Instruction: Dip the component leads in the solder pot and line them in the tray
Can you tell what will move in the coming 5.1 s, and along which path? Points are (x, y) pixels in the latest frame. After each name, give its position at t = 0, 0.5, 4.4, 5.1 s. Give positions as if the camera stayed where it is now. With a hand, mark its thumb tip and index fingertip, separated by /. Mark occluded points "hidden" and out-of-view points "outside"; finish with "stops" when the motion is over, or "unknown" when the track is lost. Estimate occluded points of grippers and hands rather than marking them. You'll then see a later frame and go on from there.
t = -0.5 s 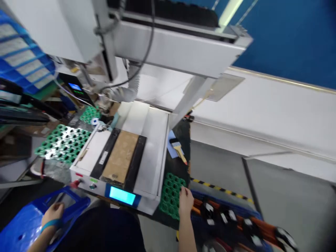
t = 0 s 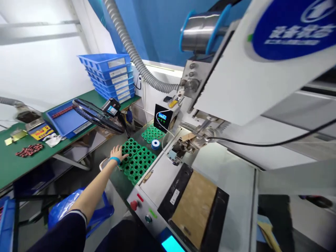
green circuit board panel with round holes: (128, 152) (128, 149) (192, 207) (193, 204)
left hand: (125, 152)/(122, 148) (123, 150)/(119, 149) (138, 221)/(136, 218) (147, 219)/(144, 217)

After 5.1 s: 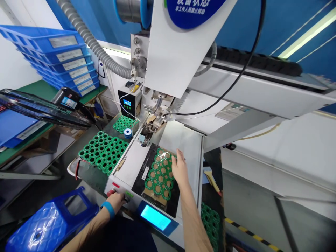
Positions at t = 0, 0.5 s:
right hand: (169, 155)/(175, 147) (154, 160)/(161, 151)

